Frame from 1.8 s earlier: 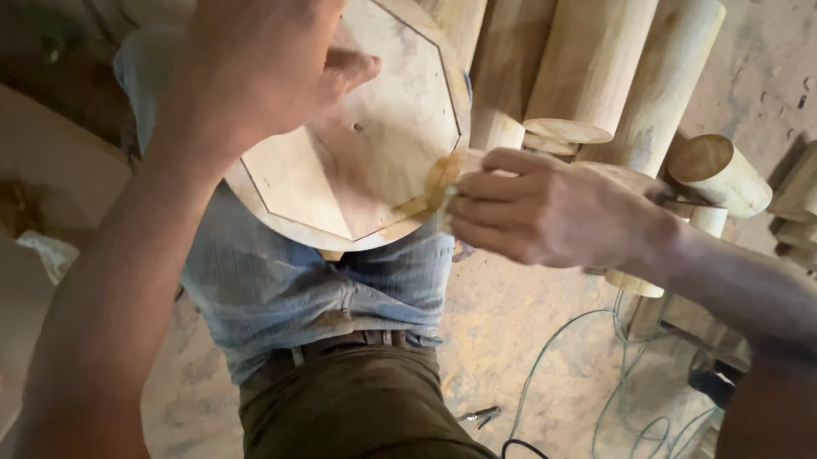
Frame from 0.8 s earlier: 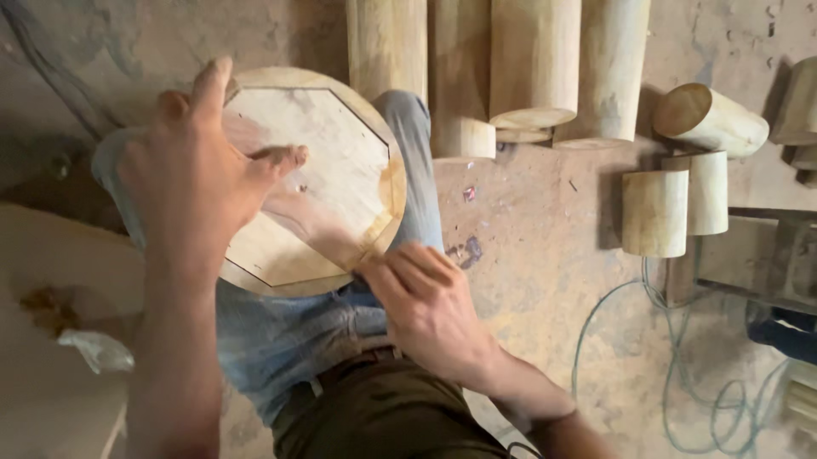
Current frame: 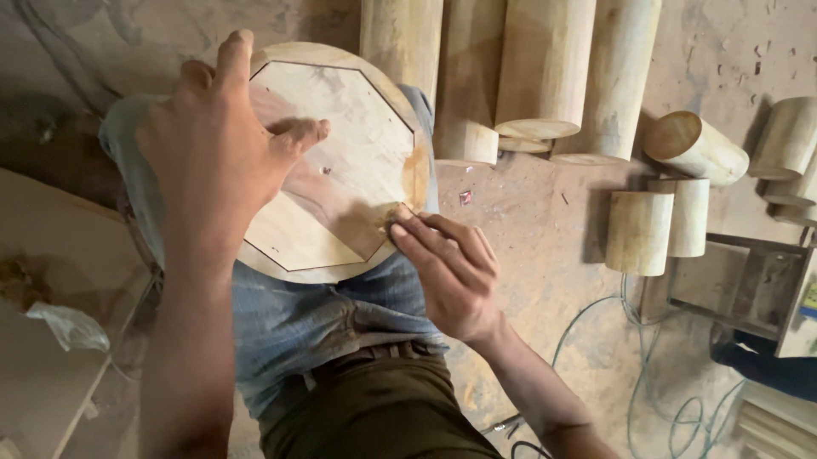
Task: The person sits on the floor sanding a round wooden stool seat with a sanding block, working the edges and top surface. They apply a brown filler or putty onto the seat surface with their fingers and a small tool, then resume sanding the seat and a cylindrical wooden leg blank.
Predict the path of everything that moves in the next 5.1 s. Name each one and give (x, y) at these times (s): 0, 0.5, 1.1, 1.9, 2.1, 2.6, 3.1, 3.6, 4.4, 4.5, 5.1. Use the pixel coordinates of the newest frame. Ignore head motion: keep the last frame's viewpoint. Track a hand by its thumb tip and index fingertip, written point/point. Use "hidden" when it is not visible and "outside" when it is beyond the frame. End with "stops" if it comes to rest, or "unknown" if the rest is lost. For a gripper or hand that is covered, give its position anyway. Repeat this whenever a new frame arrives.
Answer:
wooden cylinder with octagonal end inset: (319, 163) (317, 163) (321, 161) (324, 159) (320, 162) (302, 163) (296, 138) (296, 144) (300, 145) stops
small dark putty scraper: (398, 223) (414, 247) (349, 308) (357, 271) (379, 249) (509, 152) outside (428, 197) (417, 194) (412, 162) (367, 244)
left hand: (319, 129)/(238, 37) (318, 124)/(240, 22) (318, 126)/(248, 35) (331, 115)/(260, 59) (321, 121)/(247, 74) (275, 129)/(238, 24) (215, 147)/(175, 99) (285, 111)/(213, 10) (288, 111)/(220, 11) stops
right hand: (418, 248)/(403, 228) (423, 254)/(415, 242) (372, 318)/(359, 301) (376, 294)/(365, 295) (393, 268)/(388, 270) (509, 149)/(512, 136) outside (442, 208)/(440, 192) (431, 208)/(416, 194) (435, 188)/(418, 170) (390, 255)/(372, 235)

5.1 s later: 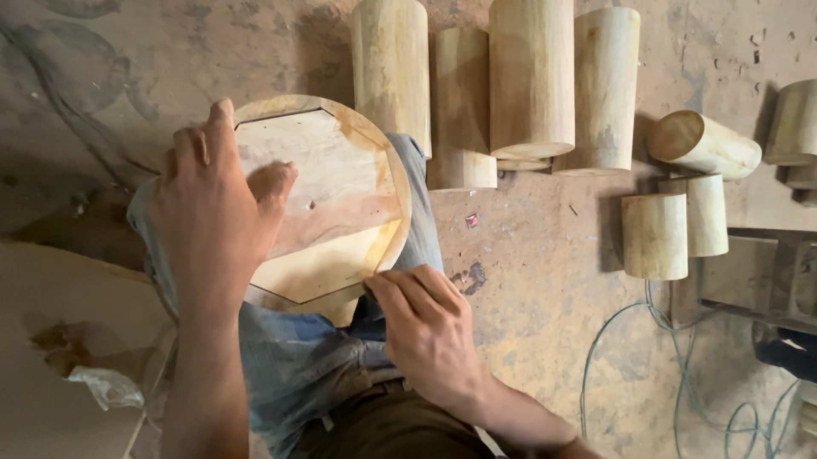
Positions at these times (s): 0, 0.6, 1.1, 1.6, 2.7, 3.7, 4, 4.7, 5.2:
wooden cylinder with octagonal end inset: (305, 204) (308, 195) (314, 189) (307, 190) (312, 186) (315, 192) (306, 195) (299, 203) (306, 200)
small dark putty scraper: (371, 289) (377, 276) (396, 255) (370, 256) (376, 312) (460, 135) (429, 61) (432, 242) (406, 243)
left hand: (290, 171)/(219, 104) (291, 167)/(222, 100) (298, 156)/(229, 91) (291, 157)/(223, 92) (301, 154)/(228, 89) (252, 160)/(237, 113) (231, 194)/(208, 143) (259, 193)/(199, 143) (270, 192)/(204, 134)
right hand: (395, 298)/(376, 281) (402, 265)/(379, 267) (415, 285)/(397, 268) (395, 263)/(372, 275) (396, 312)/(378, 310) (466, 136)/(459, 126) (443, 68)/(430, 61) (448, 249)/(433, 229) (424, 259)/(402, 249)

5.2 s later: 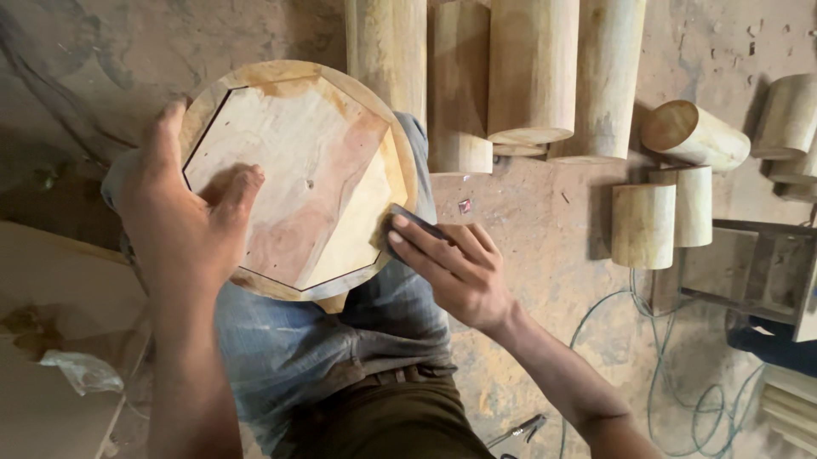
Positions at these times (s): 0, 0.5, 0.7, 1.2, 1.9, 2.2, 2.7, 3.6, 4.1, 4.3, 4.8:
wooden cylinder with octagonal end inset: (297, 181) (278, 180) (247, 175) (246, 169) (292, 173) (297, 173) (298, 174) (299, 172) (298, 169) (305, 167) (313, 169)
small dark putty scraper: (402, 229) (393, 213) (349, 219) (367, 213) (394, 203) (370, 294) (384, 288) (364, 269) (376, 307) (400, 278) (343, 281)
left hand: (258, 172)/(184, 104) (235, 173)/(172, 122) (227, 158)/(169, 107) (220, 145)/(176, 97) (246, 166)/(191, 111) (258, 162)/(193, 111) (254, 171)/(188, 108) (255, 165)/(201, 121) (252, 159)/(195, 111) (262, 154)/(191, 107) (278, 148)/(208, 95)
right hand: (420, 246)/(398, 235) (413, 252)/(395, 228) (349, 245)/(346, 224) (318, 304)/(317, 282) (411, 210)/(395, 200) (394, 302)/(382, 296) (406, 290)/(392, 282) (380, 279)/(373, 264) (382, 314)/(371, 311) (416, 276)/(399, 275) (366, 295)/(339, 278)

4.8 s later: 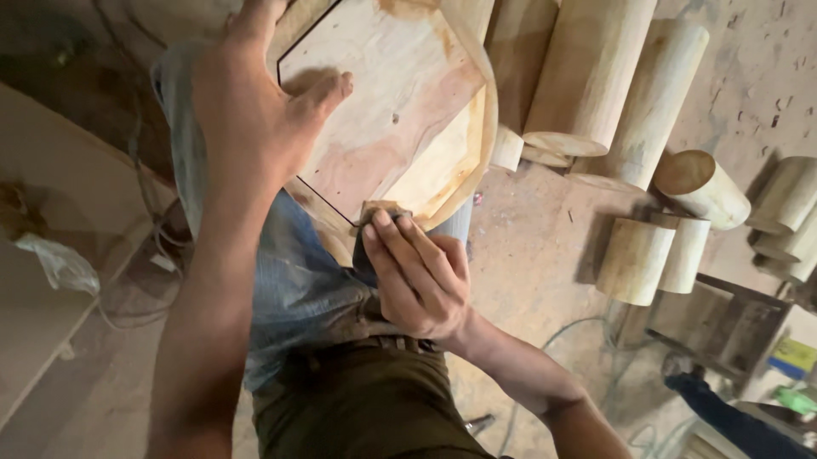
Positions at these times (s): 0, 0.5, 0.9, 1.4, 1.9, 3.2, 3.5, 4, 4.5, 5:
wooden cylinder with octagonal end inset: (378, 108) (381, 103) (377, 104) (368, 109) (356, 117) (365, 113) stops
small dark putty scraper: (377, 232) (394, 255) (451, 237) (546, 142) (521, 71) (467, 222) (441, 216) (467, 205) (446, 239) (389, 259)
left hand: (347, 76)/outside (360, 68)/(307, 17) (343, 71)/(309, 73) (327, 84)/(309, 2) (296, 135)/(236, 62) (325, 109)/(259, 23) (331, 116)/(262, 26) (325, 106)/(273, 39) (327, 110)/(269, 35) (323, 105)/(267, 35)
right hand: (396, 252)/(375, 227) (430, 257)/(405, 254) (460, 223)/(441, 223) (559, 146)/(542, 133) (523, 64)/(514, 58) (476, 235)/(478, 220) (451, 239)/(444, 230) (478, 219)/(471, 202) (451, 257)/(436, 242) (437, 249)/(421, 231)

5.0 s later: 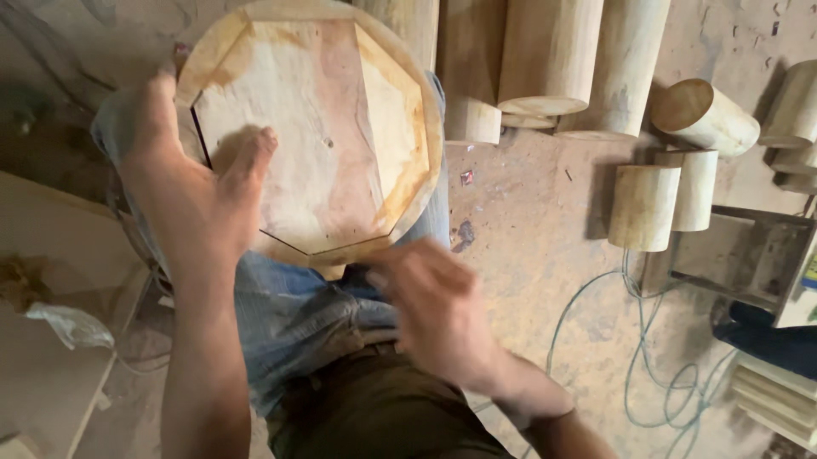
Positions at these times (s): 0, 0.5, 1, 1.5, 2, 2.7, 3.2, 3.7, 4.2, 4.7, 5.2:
wooden cylinder with octagonal end inset: (311, 134) (307, 136) (309, 130) (311, 132) (290, 132) (266, 133) (312, 133) (320, 131) (314, 128) (319, 136) (318, 136)
small dark putty scraper: (364, 272) (358, 288) (435, 236) (397, 244) (406, 226) (417, 202) (387, 217) (405, 230) (405, 219) (399, 238) (404, 232)
right hand: (411, 252)/(391, 238) (403, 286)/(387, 277) (444, 247)/(438, 231) (410, 269)/(390, 261) (321, 258)/(319, 239) (430, 206)/(417, 194) (400, 242)/(383, 234) (428, 258)/(408, 250) (436, 229)/(410, 231) (399, 255)/(395, 248) (406, 236)/(405, 222)

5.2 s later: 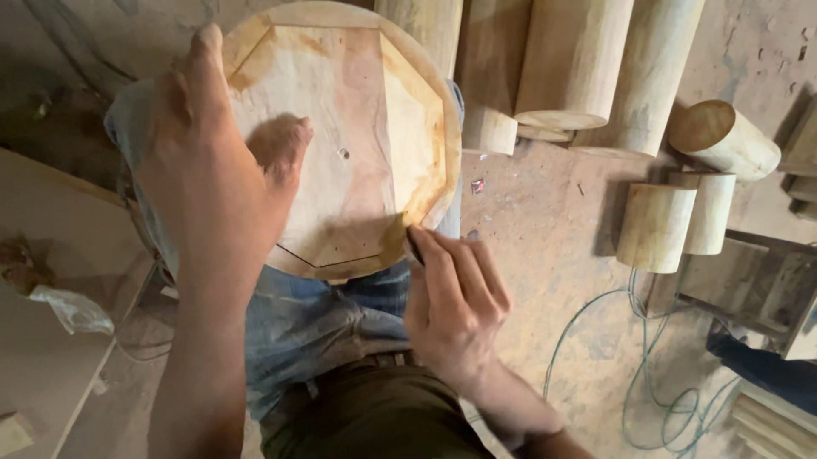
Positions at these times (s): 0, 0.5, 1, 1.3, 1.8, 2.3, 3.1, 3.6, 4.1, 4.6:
wooden cylinder with octagonal end inset: (332, 142) (329, 139) (319, 153) (365, 150) (471, 107) (439, 137) (349, 173) stops
small dark putty scraper: (414, 245) (389, 295) (481, 91) (520, 80) (627, 151) (597, 163) (526, 194) (383, 168) (314, 155) (327, 133)
plastic bag of brown putty: (49, 292) (49, 292) (49, 292) (49, 292) (49, 292) (59, 263) (369, 230) (312, 179) (317, 190) (333, 181)
left hand: (300, 136)/(208, 38) (295, 129)/(212, 27) (245, 126)/(200, 65) (254, 134)/(238, 95) (89, 271)/(59, 291) (58, 228)/(43, 229) (321, 208)/(347, 185) (267, 148)/(272, 96) (292, 128)/(289, 93) (301, 123)/(293, 95)
right hand: (415, 249)/(415, 235) (420, 296)/(411, 299) (507, 98)/(476, 93) (554, 86)/(530, 71) (652, 147)/(631, 139) (653, 125)/(631, 123) (531, 204)/(535, 185) (397, 176)/(389, 159) (357, 169)/(327, 161) (348, 143)/(338, 137)

